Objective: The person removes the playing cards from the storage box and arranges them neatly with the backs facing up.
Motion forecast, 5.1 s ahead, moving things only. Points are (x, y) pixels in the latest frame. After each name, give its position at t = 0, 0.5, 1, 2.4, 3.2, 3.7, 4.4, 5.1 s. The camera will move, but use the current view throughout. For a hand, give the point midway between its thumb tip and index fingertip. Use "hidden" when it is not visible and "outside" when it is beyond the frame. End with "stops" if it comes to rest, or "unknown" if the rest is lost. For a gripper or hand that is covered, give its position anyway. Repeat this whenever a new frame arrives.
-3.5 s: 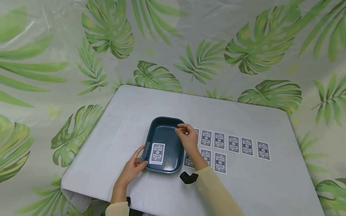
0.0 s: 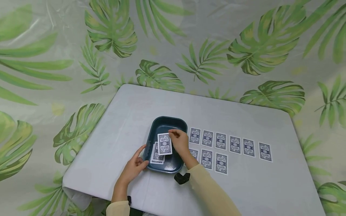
blue-backed playing card: (165, 144) (179, 142) (194, 142) (234, 163) (236, 165) stops
right hand: (172, 132) (185, 130) (203, 131) (244, 153) (244, 156) (241, 153) (200, 129) (169, 131)

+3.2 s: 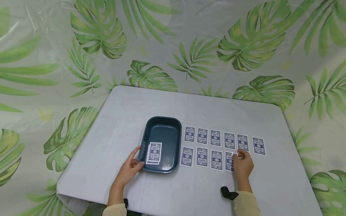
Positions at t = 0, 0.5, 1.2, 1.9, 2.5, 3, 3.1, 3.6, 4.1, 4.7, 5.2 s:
blue-backed playing card: (155, 152) (155, 152) (155, 152) (155, 152) (153, 152) (154, 152) (154, 152) (155, 149) (158, 145) (169, 141) (182, 140)
right hand: (239, 152) (235, 149) (194, 127) (163, 131) (159, 143) (161, 148) (162, 147) (161, 139) (163, 133) (175, 129) (189, 129)

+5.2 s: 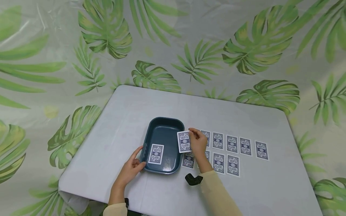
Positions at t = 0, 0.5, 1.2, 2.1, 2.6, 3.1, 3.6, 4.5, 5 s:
blue-backed playing card: (185, 142) (197, 143) (216, 151) (242, 159) (249, 167) stops
right hand: (192, 130) (205, 132) (224, 141) (252, 151) (257, 157) (256, 158) (255, 155) (186, 125) (167, 129)

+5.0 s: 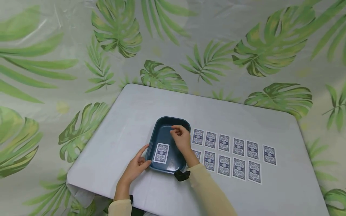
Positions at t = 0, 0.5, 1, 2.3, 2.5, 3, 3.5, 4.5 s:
blue-backed playing card: (161, 153) (161, 153) (161, 153) (188, 141) (199, 141) (219, 144) (235, 152) hidden
right hand: (174, 129) (167, 143) (168, 150) (195, 130) (205, 130) (227, 134) (243, 142) unknown

